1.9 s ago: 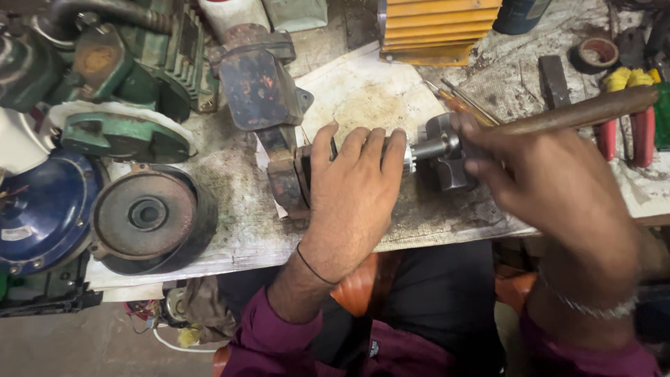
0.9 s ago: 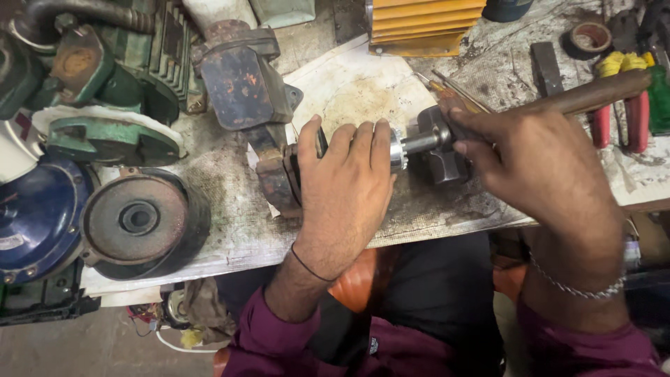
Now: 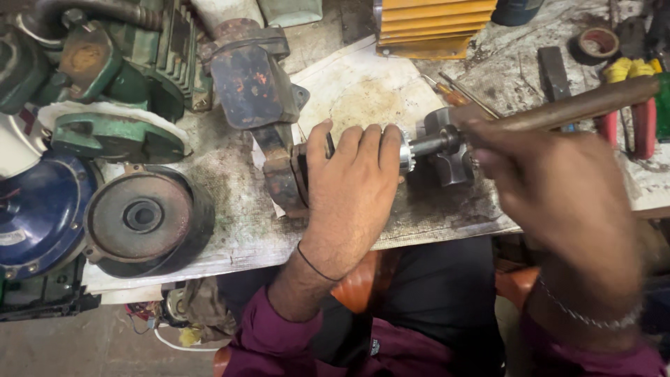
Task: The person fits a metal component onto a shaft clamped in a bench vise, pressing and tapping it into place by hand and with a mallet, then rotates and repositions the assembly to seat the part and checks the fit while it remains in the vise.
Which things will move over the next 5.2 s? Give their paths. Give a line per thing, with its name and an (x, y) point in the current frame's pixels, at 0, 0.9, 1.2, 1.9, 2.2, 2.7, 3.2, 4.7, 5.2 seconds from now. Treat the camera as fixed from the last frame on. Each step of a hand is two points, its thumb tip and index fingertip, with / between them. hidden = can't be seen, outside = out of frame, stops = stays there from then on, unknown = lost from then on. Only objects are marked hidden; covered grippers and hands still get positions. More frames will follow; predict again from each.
brown abrasive sanding block: (471, 126) (451, 120) (453, 127) (451, 117) (450, 117) (462, 135) (453, 124) (474, 122) (470, 112)
left hand: (399, 176)/(392, 125) (397, 178)/(389, 126) (396, 177)/(388, 126) (396, 178)/(387, 126) (395, 178)/(387, 127) (393, 179)/(386, 128) (392, 171)/(390, 127) (415, 189)/(437, 145) (419, 186)/(440, 142)
right hand: (485, 153)/(479, 117) (454, 144)/(457, 124) (462, 151)/(459, 127) (454, 148)/(453, 115) (457, 148)/(453, 119) (472, 161)/(466, 123) (464, 156)/(462, 113) (464, 150)/(459, 113) (474, 144)/(466, 112)

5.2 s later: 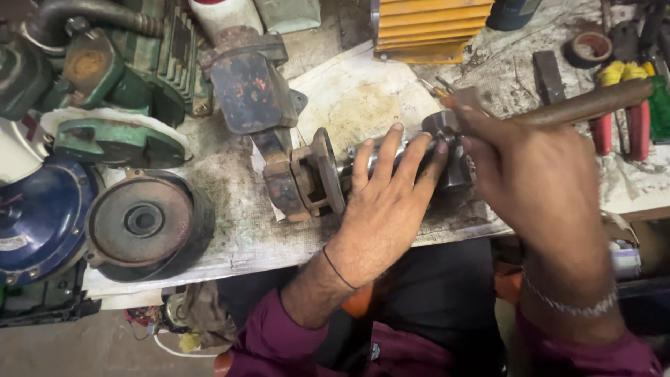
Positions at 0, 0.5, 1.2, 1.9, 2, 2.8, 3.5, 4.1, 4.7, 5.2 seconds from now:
brown abrasive sanding block: (468, 115) (445, 116) (443, 116) (461, 118) (453, 132) (452, 121) (491, 108) (465, 122) (484, 164) (496, 156)
left hand: (418, 188)/(438, 145) (416, 191)/(436, 147) (423, 218)/(435, 157) (417, 190)/(435, 147) (418, 188)/(434, 147) (417, 188)/(433, 149) (423, 196)/(436, 149) (417, 191)/(436, 147) stops
right hand: (472, 147)/(463, 116) (458, 144)/(447, 116) (459, 148)/(453, 131) (463, 142)/(453, 120) (467, 139)/(451, 118) (459, 148)/(452, 121) (515, 126)/(486, 92) (480, 130)/(474, 91) (471, 170)/(491, 177) (483, 164)/(504, 155)

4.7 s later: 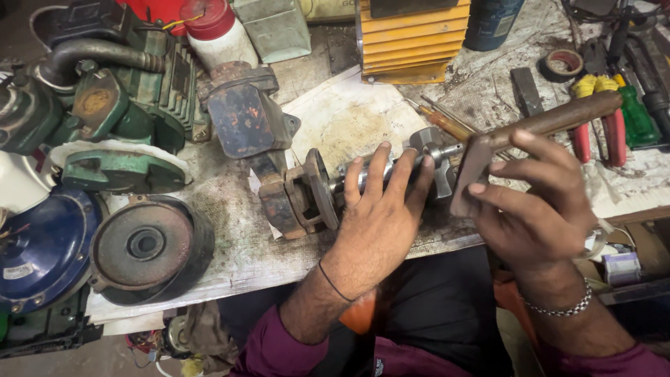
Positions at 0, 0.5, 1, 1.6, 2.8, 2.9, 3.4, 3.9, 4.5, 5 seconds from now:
brown abrasive sanding block: (472, 176) (482, 168) (496, 138) (506, 149) (444, 166) (445, 167) (449, 160) (452, 164) (450, 165) (445, 158)
left hand: (413, 205)/(426, 161) (409, 205)/(424, 163) (414, 211)/(425, 164) (412, 208)/(425, 165) (415, 206)/(423, 171) (413, 206)/(423, 165) (424, 217)/(429, 166) (424, 224)/(429, 169) (422, 217)/(428, 170) (415, 208)/(429, 167)
right hand: (460, 182)/(479, 187) (471, 176)/(489, 167) (501, 153)/(495, 134) (513, 153)/(525, 158) (442, 170)/(437, 142) (444, 167)/(438, 141) (447, 160)/(441, 131) (447, 163)/(442, 136) (446, 165)/(441, 139) (440, 161)/(436, 130)

